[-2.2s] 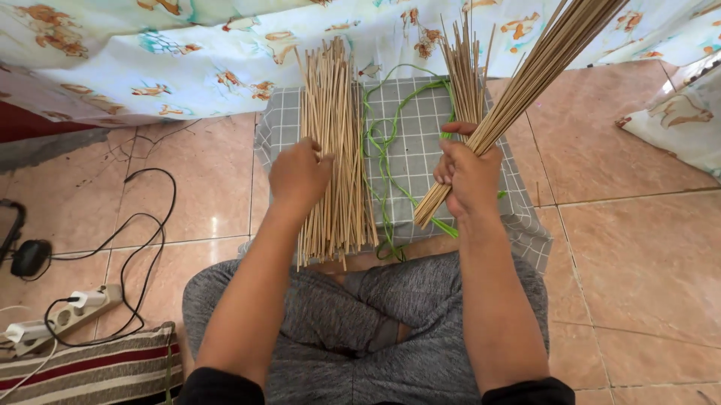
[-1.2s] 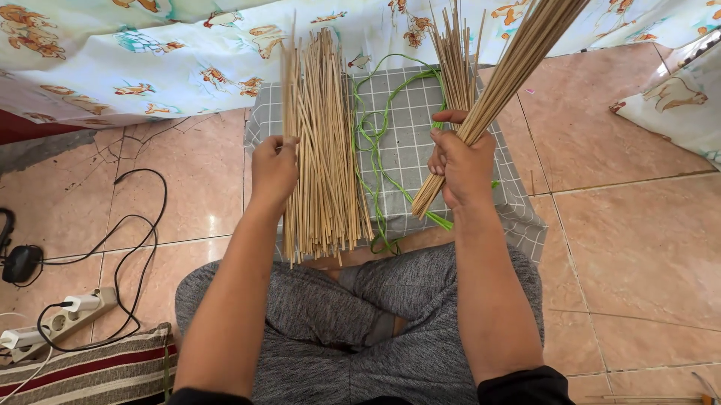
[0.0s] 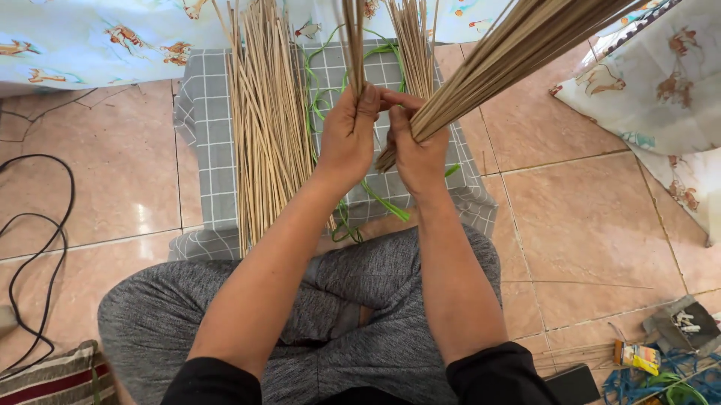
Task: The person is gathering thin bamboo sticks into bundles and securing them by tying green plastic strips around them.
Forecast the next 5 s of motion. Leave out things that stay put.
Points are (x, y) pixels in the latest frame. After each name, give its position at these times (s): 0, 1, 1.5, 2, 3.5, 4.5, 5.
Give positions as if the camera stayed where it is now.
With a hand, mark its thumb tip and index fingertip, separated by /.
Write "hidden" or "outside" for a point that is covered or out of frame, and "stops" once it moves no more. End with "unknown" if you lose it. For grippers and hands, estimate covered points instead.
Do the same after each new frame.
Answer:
large bundle of bamboo sticks: (496, 62) (442, 50) (396, 46) (407, 52) (449, 51) (444, 40) (485, 62)
small handful of bamboo sticks: (355, 47) (386, 50) hidden hidden hidden hidden hidden
single bamboo stick: hidden hidden hidden hidden hidden (219, 159) (288, 144)
left hand: (369, 87)/(394, 96) (378, 122)/(388, 71) (418, 100)/(422, 91) (425, 100)/(414, 107) (334, 137)/(320, 110) (216, 158)/(218, 156) (281, 188)/(289, 174)
right hand: (393, 104)/(388, 92) (372, 130)/(365, 121) (373, 137)/(370, 131) (402, 175)/(402, 172) (384, 113)/(388, 116) (370, 107)/(374, 114) (382, 108)/(377, 112)

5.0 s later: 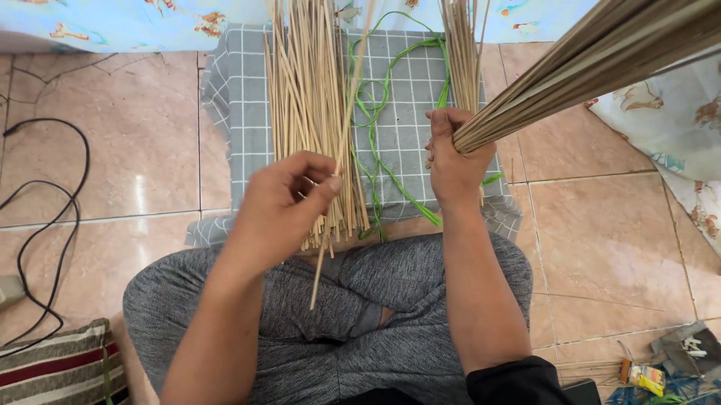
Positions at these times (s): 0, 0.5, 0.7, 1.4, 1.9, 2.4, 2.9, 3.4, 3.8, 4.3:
large bundle of bamboo sticks: (563, 77) (549, 69) (536, 63) (478, 42) (573, 67) (488, 48) (537, 54) (505, 55) (553, 72) (566, 71)
single bamboo stick: (344, 141) (382, 151) (374, 205) (428, 50) (430, 57) hidden hidden hidden hidden hidden
green plastic strip: (370, 178) (370, 178) (370, 178) (370, 178) (370, 178) (370, 178) (370, 178) (369, 181) (398, 143) (434, 124)
left hand: (332, 186)/(339, 172) (355, 205)/(362, 196) (367, 222)/(376, 215) (339, 155)/(341, 137) (415, 152)/(419, 144) (401, 155)/(406, 142) (331, 174)/(340, 153) (357, 180)/(363, 167) (380, 137)/(379, 135) (398, 100)/(400, 86)
right hand: (440, 110)/(432, 114) (442, 113)/(459, 77) (437, 115)/(450, 78) (424, 116)/(421, 135) (446, 111)/(433, 100) (393, 135)/(397, 119) (422, 112)/(416, 109) (422, 105)/(416, 105) (445, 104)/(435, 101) (446, 145)/(442, 145)

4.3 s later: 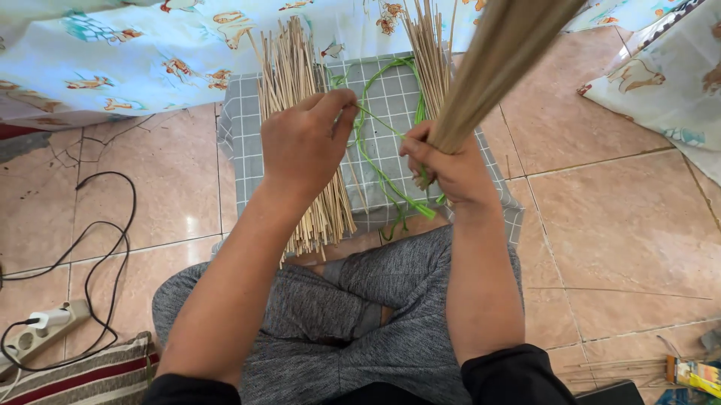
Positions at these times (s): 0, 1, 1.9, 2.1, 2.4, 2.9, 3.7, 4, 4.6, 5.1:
large bundle of bamboo sticks: (496, 62) (625, 103) (334, 51) (210, 160) (197, 204) (240, 175) (276, 248) (312, 274) (300, 283) (310, 281)
green plastic strip: (385, 124) (321, 152) (443, 256) (400, 229) (372, 233) (371, 178) (386, 207) (414, 147) (416, 153) (446, 148)
left hand: (352, 109)/(351, 97) outside (406, 259)/(427, 229) (352, 200)/(340, 201) (332, 207)/(328, 215) (313, 172)/(321, 169) (322, 231)/(356, 236) (348, 267)/(362, 285) (330, 254)/(331, 228) (371, 221)/(357, 264)
right hand: (408, 142)/(406, 143) (533, 120)/(525, 135) (429, 148)/(430, 127) (394, 164)/(392, 167) (364, 188)/(372, 187) (457, 139)/(503, 83) (427, 142)/(400, 107) (371, 180)/(346, 175) (362, 166)/(352, 195) (394, 170)/(361, 184)

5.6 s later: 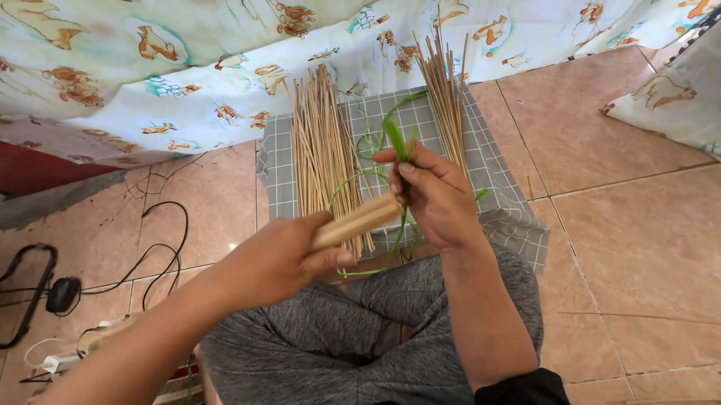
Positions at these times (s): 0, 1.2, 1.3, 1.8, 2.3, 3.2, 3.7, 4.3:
large bundle of bamboo sticks: (315, 239) (332, 236) (317, 208) (174, 274) (160, 300) (178, 282) (141, 318) (159, 317)
green plastic strip: (401, 174) (371, 170) (342, 148) (313, 214) (323, 221) (322, 260) (321, 247) (316, 227)
left hand: (358, 256)/(334, 242) (369, 231)/(375, 222) (346, 192)/(349, 176) (306, 227)/(303, 216) (315, 229)/(312, 220) (294, 268)/(295, 260) (313, 269)/(297, 254) (313, 244)/(293, 227)
right hand: (406, 170)/(382, 155) (448, 147)/(368, 152) (371, 173)/(338, 179) (356, 225)/(350, 232) (336, 239)/(346, 254) (356, 258)/(354, 257) (346, 250)/(349, 250) (346, 277)/(339, 277)

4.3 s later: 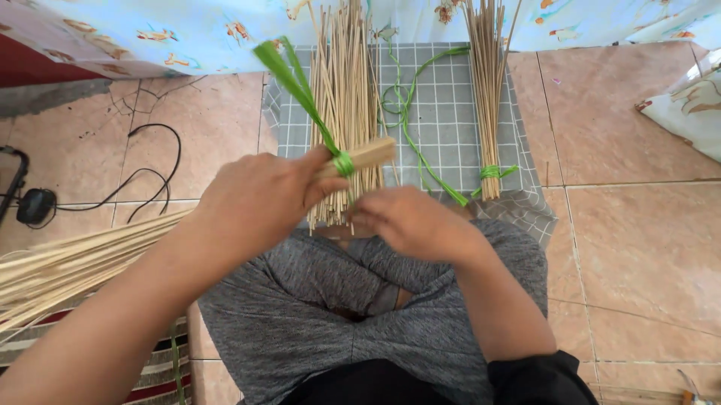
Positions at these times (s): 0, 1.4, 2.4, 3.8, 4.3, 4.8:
large bundle of bamboo sticks: (169, 228) (170, 238) (226, 245) (345, 232) (347, 230) (341, 227)
green plastic strip: (342, 164) (346, 231) (334, 179) (396, 123) (393, 142) (384, 143)
left hand: (340, 180)/(316, 160) (301, 246)/(293, 229) (331, 193)/(324, 178) (385, 143)/(391, 136) (397, 149)/(392, 144) (391, 144)/(389, 133)
right hand: (364, 221)/(356, 220) (390, 204)/(396, 204) (364, 198)/(361, 206) (405, 145)/(401, 141) (395, 148)/(396, 142) (392, 130)/(386, 141)

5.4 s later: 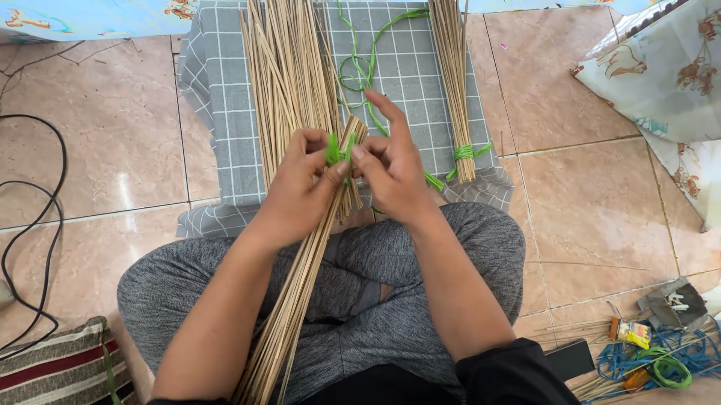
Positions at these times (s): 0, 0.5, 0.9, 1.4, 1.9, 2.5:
large bundle of bamboo sticks: (306, 264) (309, 256) (305, 261) (297, 259) (319, 257) (395, 77)
green plastic strip: (339, 153) (341, 151) (343, 163) (329, 165) (369, 144) (505, 115)
left hand: (345, 162)/(345, 180) (340, 156)/(350, 156) (326, 153)/(334, 152) (282, 144)/(294, 151) (326, 192)/(325, 157) (187, 163)/(185, 156)
right hand: (359, 147)/(371, 91) (348, 166)/(345, 149) (359, 168)/(354, 170) (379, 181)/(379, 198) (359, 175)/(353, 169) (496, 139)/(516, 114)

